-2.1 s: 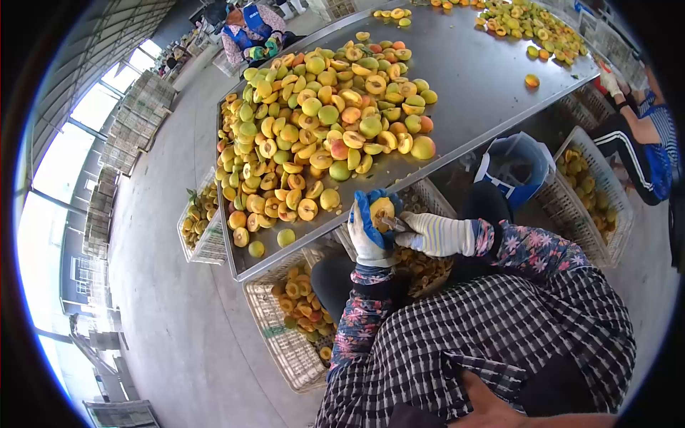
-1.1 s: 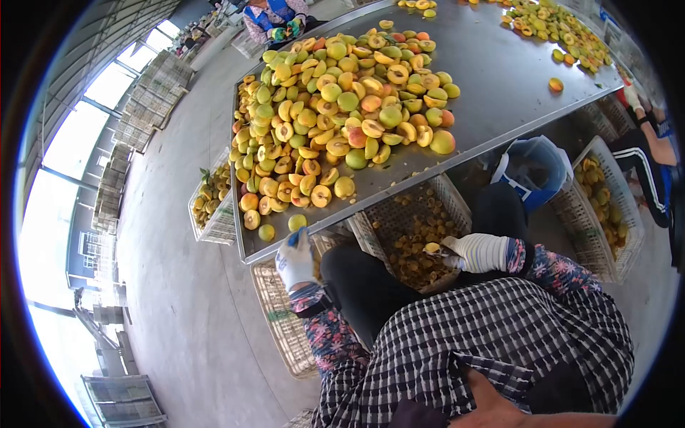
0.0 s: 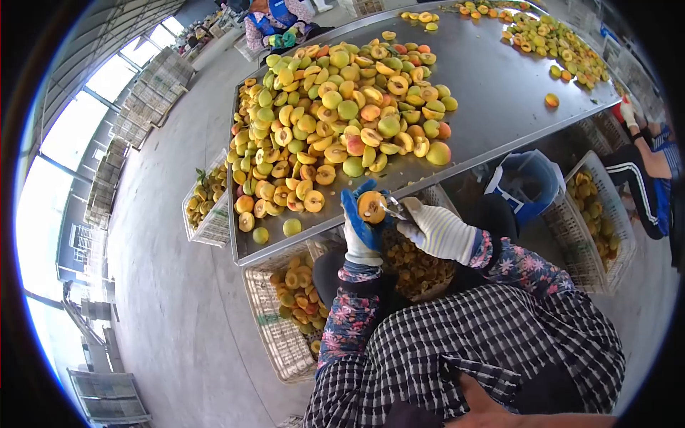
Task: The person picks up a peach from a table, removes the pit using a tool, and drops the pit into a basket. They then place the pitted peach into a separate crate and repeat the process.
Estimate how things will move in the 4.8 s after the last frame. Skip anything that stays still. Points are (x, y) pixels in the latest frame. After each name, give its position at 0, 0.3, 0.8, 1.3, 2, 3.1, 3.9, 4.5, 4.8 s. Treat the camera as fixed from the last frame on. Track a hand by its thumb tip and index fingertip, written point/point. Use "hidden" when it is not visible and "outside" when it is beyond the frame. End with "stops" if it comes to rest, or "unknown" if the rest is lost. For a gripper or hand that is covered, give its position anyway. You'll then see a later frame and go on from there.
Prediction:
metal pitting tool: (397, 209) (397, 210) (400, 219) (396, 220) (396, 219) (434, 251) (426, 248) (406, 204) (400, 206)
yellow peach half: (371, 207) (383, 204) (387, 207) (385, 208) (370, 221) (305, 258) hidden hidden hidden
yellow peach half: (314, 201) (314, 201) (314, 201) (314, 201) (314, 201) (314, 201) (330, 195) (382, 196) (382, 203)
left hand: (343, 194)/(369, 183) (360, 200)/(377, 184) (363, 200)/(380, 189) (357, 201)/(372, 192) (354, 200)/(375, 198) (308, 236)/(307, 230) (335, 195)/(316, 183) (372, 194)/(372, 182) (349, 196)/(371, 185)
right hand: (404, 228)/(401, 200) (400, 232)/(403, 212) (400, 233)/(400, 221) (397, 233)/(394, 225) (396, 234)/(390, 220) (439, 264)/(435, 245) (437, 257)/(424, 236) (404, 223)/(398, 194) (402, 225)/(397, 200)

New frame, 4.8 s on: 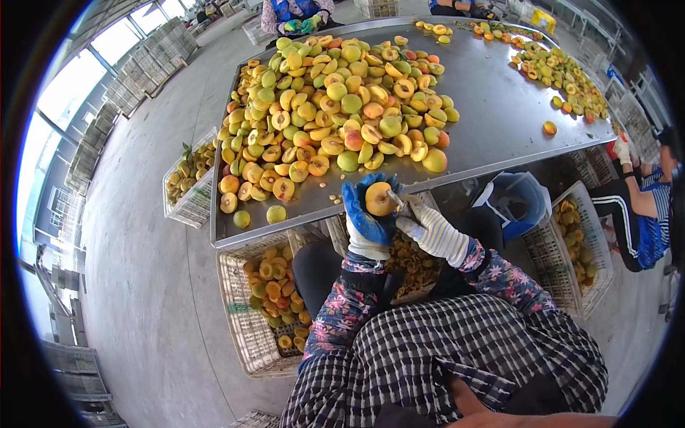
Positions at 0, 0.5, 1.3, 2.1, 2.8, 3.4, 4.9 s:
metal pitting tool: (399, 203) (396, 219) (403, 221) (398, 221) (396, 226) (402, 227) (388, 213)
yellow peach half: (380, 198) (384, 210) (389, 209) (384, 209) (385, 213) (390, 210) hidden
yellow-green peach half: (276, 214) (276, 214) (276, 214) (276, 214) (276, 214) (276, 214) (360, 207)
left hand: (348, 186)/(372, 178) (357, 194)/(377, 193) (363, 192)/(386, 191) (361, 190)/(386, 192) (368, 186)/(387, 198) (377, 184)/(391, 197) (339, 194)/(363, 188)
right hand: (399, 223)/(397, 197) (409, 229)/(410, 215) (404, 232)/(399, 227) (394, 230)/(392, 228) (393, 238)/(389, 237) (405, 230)/(402, 251) (394, 233)/(398, 218)

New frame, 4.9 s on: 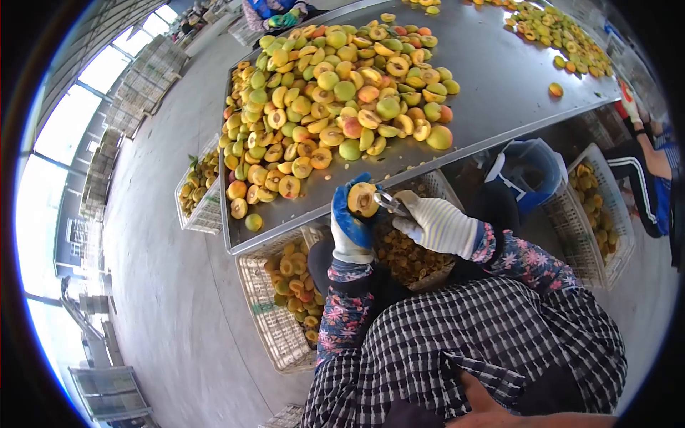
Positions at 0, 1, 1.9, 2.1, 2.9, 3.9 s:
metal pitting tool: (391, 203) (397, 220) (402, 219) (405, 221) (383, 220) (396, 195)
yellow-green peach half: (363, 199) (384, 208) (390, 206) (393, 210) (363, 226) (383, 219)
left hand: (338, 189)/(363, 179) (351, 193)/(374, 190) (372, 178)/(391, 189) (378, 180)/(394, 191) (345, 211)/(359, 204) (391, 216)/(381, 199)
right hand: (398, 223)/(402, 207) (396, 230)/(398, 225) (400, 233)/(399, 239) (407, 226)/(403, 241) (388, 237)/(392, 221) (393, 215)/(392, 205)

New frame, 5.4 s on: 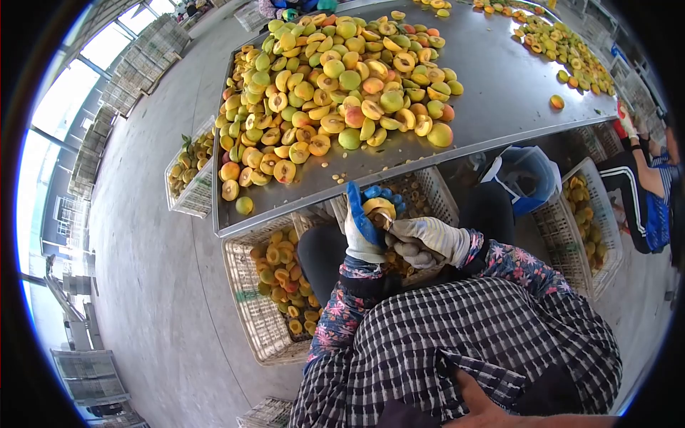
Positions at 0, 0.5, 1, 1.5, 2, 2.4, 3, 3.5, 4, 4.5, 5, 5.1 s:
metal pitting tool: (389, 221) (403, 233) (430, 196) (566, 265) (602, 229) (597, 240) (566, 233) (526, 193) (486, 192) (450, 186) (424, 198) (421, 197)
yellow-green peach half: (378, 211) (384, 217) (304, 244) hidden hidden hidden hidden hidden hidden hidden hidden hidden
left hand: (351, 185)/(372, 194) (356, 192)/(370, 196) (286, 230)/(293, 218) (224, 213)/(213, 187) (258, 252)/(238, 191) (303, 318)/(298, 275) (322, 339)/(320, 302) (317, 365)/(312, 330) (316, 387)/(307, 359) (269, 382)/(251, 351) (261, 260)/(258, 261) (266, 253)/(258, 254)
right hand: (397, 221)/(393, 246) (411, 240)/(414, 259) (435, 215)/(428, 213) (534, 172)/(501, 168) (539, 174)/(507, 164) (544, 176)/(513, 160) (567, 194)/(536, 168) (565, 186)/(518, 151) (533, 177)/(483, 155) (473, 171)/(443, 159) (436, 179)/(423, 178) (430, 173)/(419, 176)

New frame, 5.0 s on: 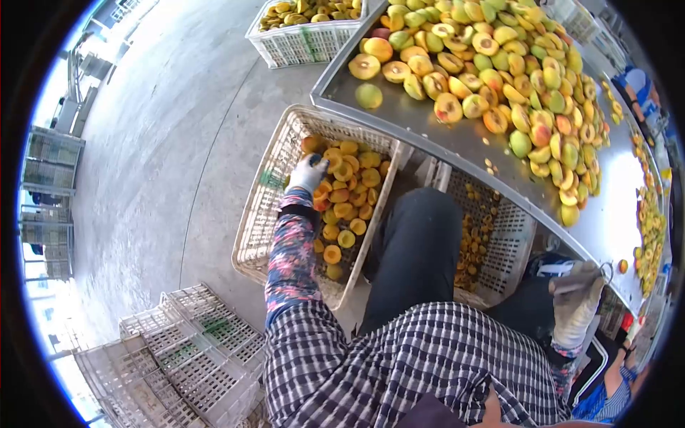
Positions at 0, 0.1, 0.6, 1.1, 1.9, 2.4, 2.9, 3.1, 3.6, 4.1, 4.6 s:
metal pitting tool: (578, 280) (573, 274) (548, 243) (545, 241) (537, 253) (543, 259) (568, 283) (574, 286) (577, 299) (575, 286) (571, 253)
yellow peach half: (474, 106) (474, 106) (474, 106) (474, 106) (474, 106) (474, 106) (474, 106) (474, 106) (477, 101) (529, 151) (556, 228)
left hand: (326, 160)/(317, 158) (336, 158)/(321, 150) (342, 198)/(329, 194) (334, 171)/(323, 152) (354, 158)/(343, 142) (344, 243)/(342, 221) (322, 251)/(312, 245) (316, 189)/(305, 190) (483, 118)/(480, 93) (547, 155)/(545, 140) (571, 209)/(573, 212)
right hand: (601, 281)/(589, 266) (599, 271)/(583, 258) (574, 234)/(559, 227) (570, 226)/(553, 224) (572, 240)/(554, 236) (572, 246)/(553, 244) (597, 275)/(572, 271) (597, 280)/(574, 278) (593, 293)/(578, 292) (585, 277)/(570, 276) (563, 270)/(571, 258)

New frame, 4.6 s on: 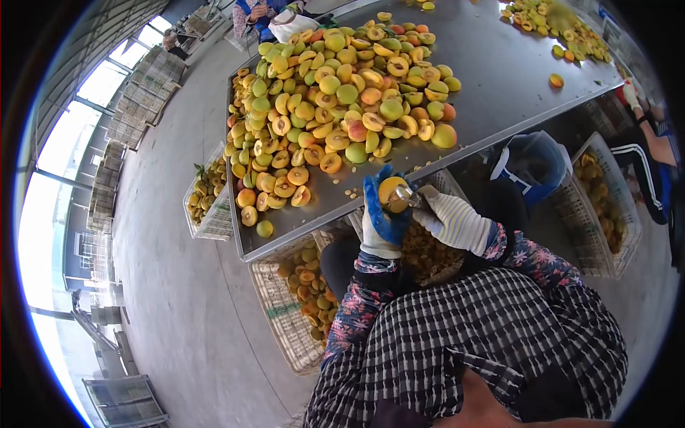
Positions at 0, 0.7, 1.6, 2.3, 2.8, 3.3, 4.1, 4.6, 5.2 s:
metal pitting tool: (412, 198) (428, 201) (415, 219) (418, 219) (416, 221) (407, 228) (409, 228) (418, 221) (441, 235)
yellow peach half: (394, 194) (409, 200) (402, 214) (402, 207) (397, 208) (394, 215) (402, 217) (409, 213) hidden
left hand: (368, 184)/(389, 171) (395, 193)/(408, 182) (376, 198)/(404, 197) (385, 201)/(391, 190) (367, 196)/(394, 188) (364, 194)/(394, 197) (372, 193)/(404, 200) (382, 186)/(409, 196) (299, 234)/(301, 233)
right hand: (418, 216)/(419, 199) (421, 209)/(416, 193) (433, 233)/(428, 211) (421, 231)/(420, 217) (416, 230)/(414, 218) (409, 237)/(406, 231) (410, 229)/(412, 243) (422, 221)/(424, 244) (438, 242)/(441, 241)

